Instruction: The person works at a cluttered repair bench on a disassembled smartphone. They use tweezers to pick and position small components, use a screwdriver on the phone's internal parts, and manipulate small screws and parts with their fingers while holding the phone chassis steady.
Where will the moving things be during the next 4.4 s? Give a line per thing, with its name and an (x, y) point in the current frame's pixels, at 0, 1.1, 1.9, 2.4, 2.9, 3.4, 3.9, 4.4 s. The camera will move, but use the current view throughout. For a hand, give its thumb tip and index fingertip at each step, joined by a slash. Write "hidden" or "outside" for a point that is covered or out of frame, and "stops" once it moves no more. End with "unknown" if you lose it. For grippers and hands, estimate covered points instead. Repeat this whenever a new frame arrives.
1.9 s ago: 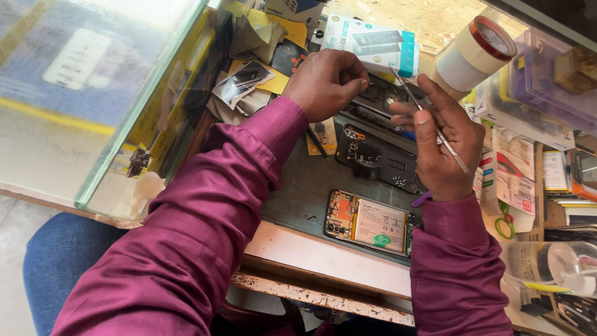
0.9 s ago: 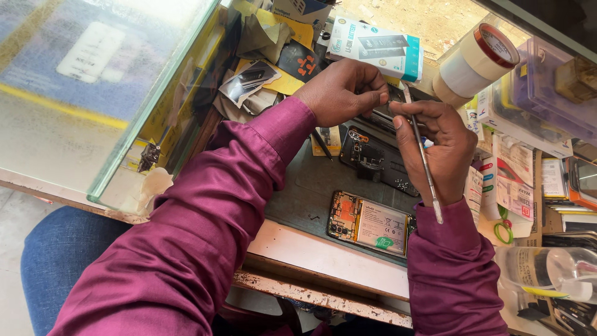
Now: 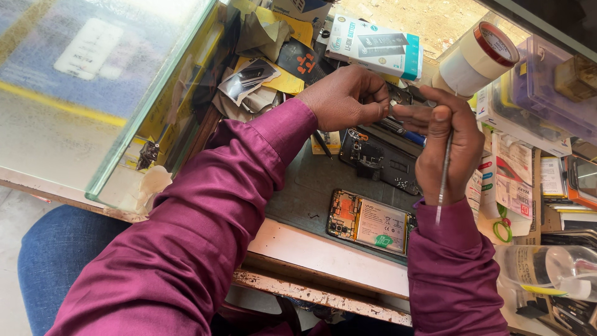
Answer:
double-ended metal pry tool: (446, 163) (416, 156) (418, 154) (421, 153) (419, 154) stops
right hand: (429, 108)/(419, 98) (391, 122)/(397, 117) (390, 120)/(398, 117) (395, 118)/(401, 116) (393, 119)/(400, 117) (393, 120)/(399, 116) (394, 121)/(396, 116) (391, 120)/(394, 115)

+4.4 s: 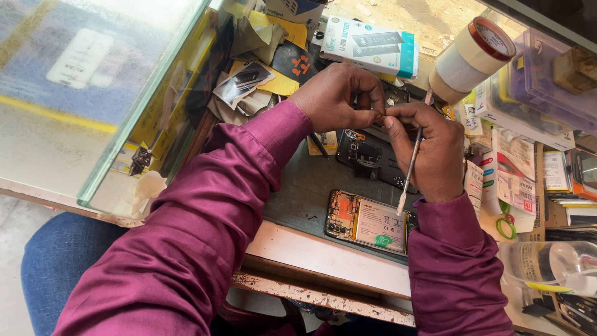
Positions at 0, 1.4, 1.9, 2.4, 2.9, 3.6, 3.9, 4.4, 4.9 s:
tiny dark phone component: (382, 119) (382, 118) (383, 119) (383, 116) (385, 115) (392, 112) stops
left hand: (377, 121)/(375, 116) (377, 122)/(374, 117) (376, 124)/(374, 119) (376, 121)/(373, 117) (378, 122)/(373, 119) (388, 121)/(380, 112) stops

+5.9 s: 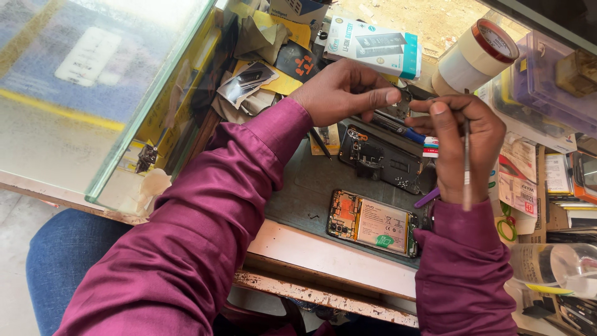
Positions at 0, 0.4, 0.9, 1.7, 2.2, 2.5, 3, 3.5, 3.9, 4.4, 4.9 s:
double-ended metal pry tool: (466, 151) (438, 150) (425, 153) (417, 153) (413, 151) (428, 153) (521, 121) (426, 151) (439, 150) (414, 152) (415, 153)
left hand: (397, 99)/(395, 104) (381, 110)/(379, 107) (380, 118)/(385, 114) (378, 116)/(379, 112) (379, 120)/(380, 113) (378, 113)/(377, 108) (372, 113)/(371, 108) (373, 99)/(370, 94) (375, 104)/(372, 98) (375, 124)/(371, 117) (380, 116)/(376, 111)
right hand: (437, 103)/(432, 102) (412, 111)/(410, 113) (394, 118)/(395, 116) (392, 120)/(395, 114) (388, 125)/(392, 121) (412, 113)/(413, 101) (506, 95)/(528, 65) (404, 110)/(411, 87) (413, 105)/(420, 90) (392, 122)/(394, 113) (389, 122)/(394, 114)

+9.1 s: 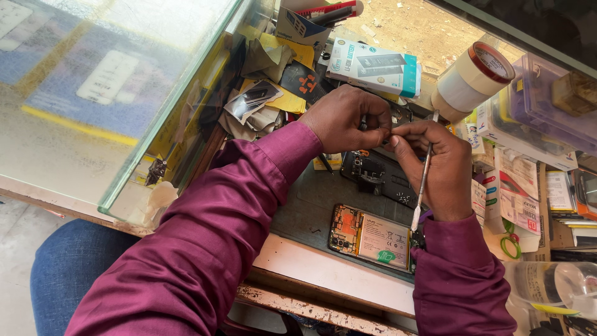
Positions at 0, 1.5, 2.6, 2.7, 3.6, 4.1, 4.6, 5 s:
double-ended metal pry tool: (425, 171) (429, 174) (434, 175) (435, 175) (415, 176) (423, 177) stops
tiny dark phone component: (389, 136) (387, 145) (392, 135) (392, 136) (380, 147) (386, 143) stops
left hand: (385, 140)/(379, 135) (385, 151)/(376, 146) (384, 141)/(377, 136) (385, 141)/(378, 136) (374, 142)/(370, 153) (379, 141)/(381, 148) (379, 138)/(374, 149) (386, 147)/(373, 147)
right hand: (395, 141)/(397, 132) (391, 153)/(395, 147) (398, 140)/(399, 134) (398, 141)/(399, 136) (385, 153)/(388, 146) (391, 149)/(394, 140) stops

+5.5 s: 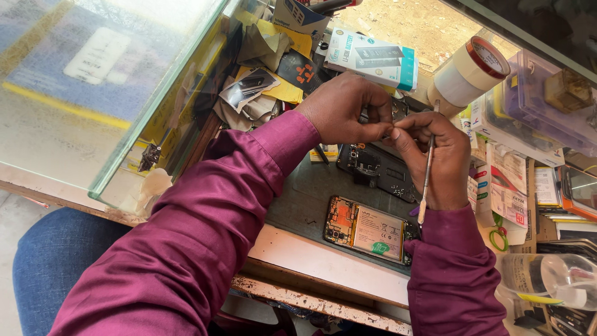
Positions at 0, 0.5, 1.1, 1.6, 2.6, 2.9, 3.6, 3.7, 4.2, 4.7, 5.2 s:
double-ended metal pry tool: (429, 162) (435, 162) (439, 158) (439, 160) (426, 162) (414, 165) (416, 163) (416, 163) (413, 164) (406, 166) (408, 163)
left hand: (386, 132)/(380, 126) (390, 122)/(385, 115) (394, 128)/(386, 120) (392, 127)/(384, 120) (393, 136)/(385, 134) (389, 135)/(380, 140) (385, 133)/(382, 138) (385, 132)/(383, 136) (383, 131)/(378, 137) (381, 139)/(374, 148) (387, 140)/(376, 145)

